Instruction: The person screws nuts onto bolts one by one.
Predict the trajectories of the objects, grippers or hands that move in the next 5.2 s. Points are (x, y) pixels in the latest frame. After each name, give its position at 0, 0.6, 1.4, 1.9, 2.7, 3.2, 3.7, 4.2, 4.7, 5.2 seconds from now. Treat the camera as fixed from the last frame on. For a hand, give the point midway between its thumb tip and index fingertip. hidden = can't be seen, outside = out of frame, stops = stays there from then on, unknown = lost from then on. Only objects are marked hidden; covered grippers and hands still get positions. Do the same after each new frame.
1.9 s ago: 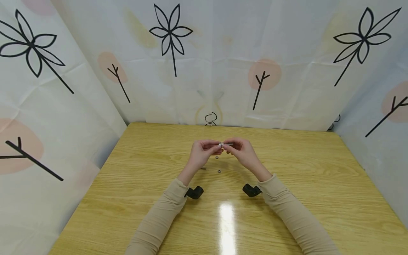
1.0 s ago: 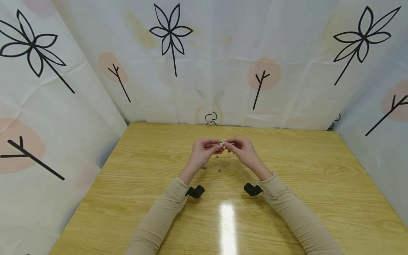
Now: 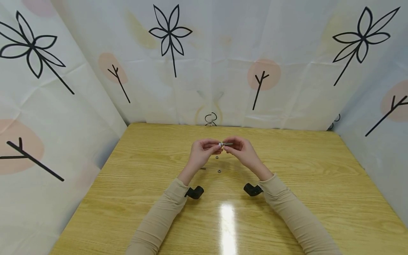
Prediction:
left hand: (220, 145) (220, 145) (220, 145) (221, 144) (224, 146) (225, 147) (224, 147) (224, 147) (221, 145) (207, 141)
right hand: (223, 145) (223, 144) (222, 145) (229, 143) (233, 147) (234, 148) (233, 148) (233, 149) (236, 145) (233, 146)

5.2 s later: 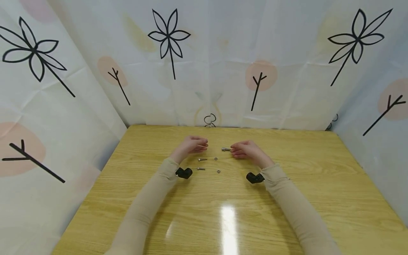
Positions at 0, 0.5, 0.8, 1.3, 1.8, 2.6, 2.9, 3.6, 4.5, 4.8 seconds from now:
medium silver bolt: (202, 159) (202, 159) (202, 159) (202, 159) (202, 159) (203, 159) (203, 159) (212, 148) (222, 144) (223, 145)
medium silver hex nut: (215, 159) (215, 159) (215, 159) (215, 159) (216, 158) (216, 158) (216, 158) (220, 147) (227, 143) (227, 144)
left hand: (206, 142) (199, 149) (198, 151) (199, 157) (200, 159) (200, 161) (200, 159) (208, 149) (219, 145) (219, 145)
right hand: (231, 147) (223, 150) (219, 153) (216, 157) (215, 159) (214, 160) (215, 159) (219, 147) (227, 143) (227, 144)

